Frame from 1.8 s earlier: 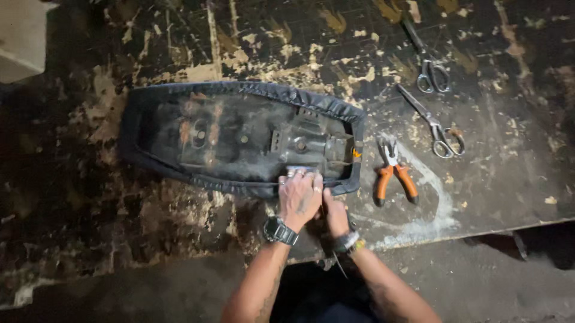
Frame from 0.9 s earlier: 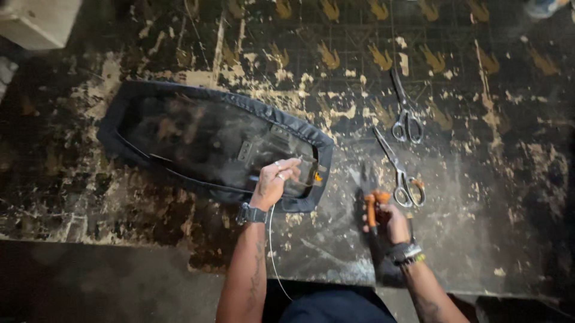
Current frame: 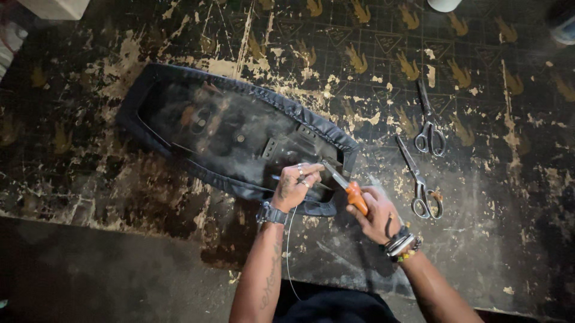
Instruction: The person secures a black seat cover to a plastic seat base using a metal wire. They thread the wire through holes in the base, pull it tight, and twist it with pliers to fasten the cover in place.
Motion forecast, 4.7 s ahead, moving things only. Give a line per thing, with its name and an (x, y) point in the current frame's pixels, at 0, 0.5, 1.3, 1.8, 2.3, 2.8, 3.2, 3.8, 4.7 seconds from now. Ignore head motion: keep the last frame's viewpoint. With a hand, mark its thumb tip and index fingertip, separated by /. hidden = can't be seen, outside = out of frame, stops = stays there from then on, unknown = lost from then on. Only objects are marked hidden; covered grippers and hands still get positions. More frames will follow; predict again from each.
seat base with black cover: (239, 136) (239, 136) (257, 132) (254, 131) (253, 134) (247, 139) (251, 136) (243, 136) (240, 146)
orange-handled pliers: (352, 190) (347, 211) (376, 208) stops
long metal wire: (288, 269) (288, 269) (347, 280) (312, 204) (315, 211) (313, 221) (314, 221) (341, 256) (394, 155)
left hand: (316, 175)/(324, 167) (320, 178)/(323, 174) (302, 154)/(299, 154) (300, 155)/(300, 151) (308, 172)/(306, 165) (299, 216)/(301, 178) (299, 211)/(302, 179) (299, 204)/(299, 177) (233, 181)/(222, 181)
right hand: (350, 209)/(356, 197) (362, 213)/(347, 220) (309, 219)/(303, 227) (316, 214)/(319, 216) (320, 222)/(326, 227) (316, 230)/(325, 237) (321, 235)/(328, 244) (307, 163)/(311, 151) (349, 195)/(354, 180)

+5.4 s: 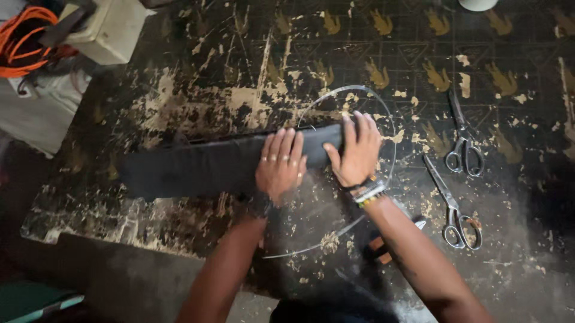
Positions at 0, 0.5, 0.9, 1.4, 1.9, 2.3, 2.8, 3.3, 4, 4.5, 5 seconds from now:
seat base with black cover: (247, 161) (247, 141) (247, 137) (247, 174) (257, 198) (255, 204) (245, 206) (246, 205) (242, 202) (241, 212) (241, 212)
orange-handled pliers: (393, 241) (393, 241) (393, 241) (393, 241) (393, 241) (393, 241) (393, 241) (393, 241) (393, 241) (383, 253) (390, 256)
long metal wire: (394, 148) (389, 124) (395, 123) (403, 140) (411, 172) (407, 173) (388, 147) (372, 161) (339, 101) (340, 99) (323, 98)
left hand: (306, 155)/(300, 131) (312, 111)/(303, 94) (312, 97)/(303, 94) (318, 136)/(310, 127) (331, 211)/(316, 184) (334, 211)/(317, 188) (337, 209)/(321, 192) (329, 209)/(321, 193) (326, 211)/(321, 201) (317, 199)/(294, 179) (322, 203)/(322, 202)
right hand: (323, 144)/(346, 116) (315, 110)/(321, 90) (319, 91)/(325, 96) (321, 124)/(325, 132) (338, 201)/(342, 209) (337, 209)/(344, 219) (315, 158)/(303, 165) (382, 204)/(374, 233) (288, 147)/(292, 167) (368, 251)/(393, 250) (391, 287)/(409, 257)

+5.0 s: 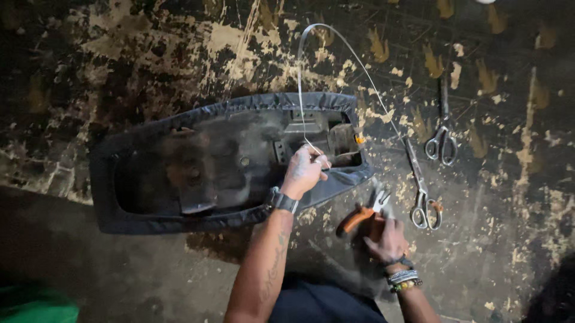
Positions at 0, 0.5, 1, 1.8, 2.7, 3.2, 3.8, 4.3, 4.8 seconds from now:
orange-handled pliers: (370, 214) (393, 225) (337, 210) (338, 181) (328, 193) (398, 233) (410, 225) (378, 182) (379, 143)
long metal wire: (346, 43) (338, 36) (334, 32) (338, 34) (365, 43) (469, 174) (436, 26) (390, 30) (390, 30)
left hand: (324, 158)/(323, 158) (331, 157)/(328, 155) (334, 149)/(332, 147) (337, 149)/(336, 152) (331, 150)/(335, 152) (333, 156)/(339, 153) (364, 93)/(361, 103) (302, 197)/(302, 193) (284, 194)/(273, 189)
right hand: (366, 240)/(385, 215) (404, 256)/(387, 217) (355, 222)/(333, 205) (347, 182)/(340, 175) (339, 209)/(323, 192) (407, 263)/(392, 251) (413, 253)/(402, 244) (378, 203)/(378, 181) (375, 153)/(372, 144)

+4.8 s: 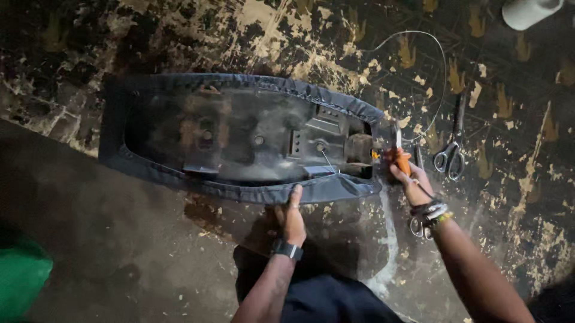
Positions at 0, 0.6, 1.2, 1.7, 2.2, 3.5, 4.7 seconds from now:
seat base with black cover: (244, 139) (243, 127) (247, 128) (253, 124) (253, 129) (253, 125) (299, 142)
orange-handled pliers: (400, 159) (375, 187) (362, 219) (332, 233) (334, 228) (431, 199) (403, 229)
left hand: (299, 190)/(286, 182) (257, 199)/(243, 177) (243, 196)/(213, 189) (308, 214)/(281, 189) (309, 216)/(282, 188) (262, 207)/(224, 195) (238, 141)/(244, 114)
right hand: (392, 167)/(389, 158) (368, 203)/(370, 185) (364, 247)/(362, 229) (339, 259)/(334, 226) (338, 237)/(337, 224) (423, 210)/(425, 211) (319, 200)/(319, 195)

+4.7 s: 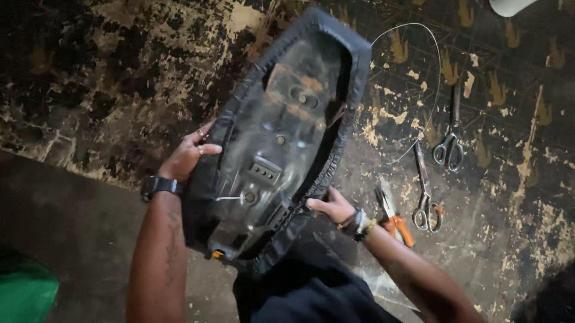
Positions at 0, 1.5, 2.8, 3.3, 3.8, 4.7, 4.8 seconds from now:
seat base with black cover: (280, 142) (272, 132) (278, 128) stops
long metal wire: (438, 49) (450, 213) (437, 296) (381, 314) (437, 304) (380, 300) (385, 300)
left hand: (216, 147)/(221, 119) (271, 227)/(268, 227) (270, 221)/(269, 227) (267, 217)/(267, 223) (261, 229)/(267, 226) (272, 212)/(270, 204) (273, 214)/(271, 205)
right hand: (306, 199)/(307, 193) (300, 245)/(312, 254) (283, 226)/(285, 248) (382, 232)/(403, 221) (299, 275)/(309, 270) (389, 233)/(402, 217) (381, 232)/(394, 214)

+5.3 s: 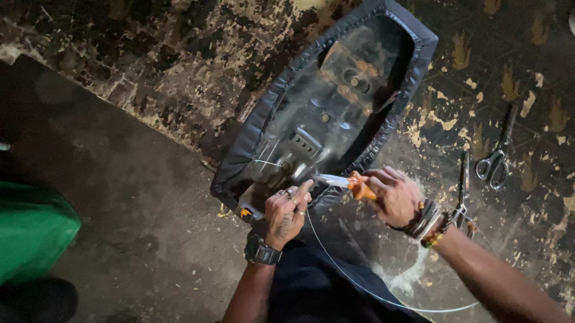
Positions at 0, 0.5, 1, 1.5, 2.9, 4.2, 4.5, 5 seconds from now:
orange-handled pliers: (358, 185) (357, 184) (356, 186) (354, 216) (404, 183) stops
long metal wire: (409, 308) (414, 307) (418, 306) (420, 309) (436, 274) (440, 265) (439, 263) (398, 134)
left hand: (307, 194)/(311, 179) (309, 195)/(310, 181) (309, 196)/(312, 182) (309, 195)/(313, 188) (293, 166)/(287, 155) (293, 177)/(292, 160) (305, 208)/(293, 170) (302, 193)/(298, 181)
right hand: (366, 198)/(362, 177) (374, 196)/(363, 173) (371, 195)/(362, 177) (369, 221)/(353, 223) (325, 230)/(323, 220) (315, 231)/(322, 229) (317, 233)/(324, 230) (288, 165)/(284, 154)

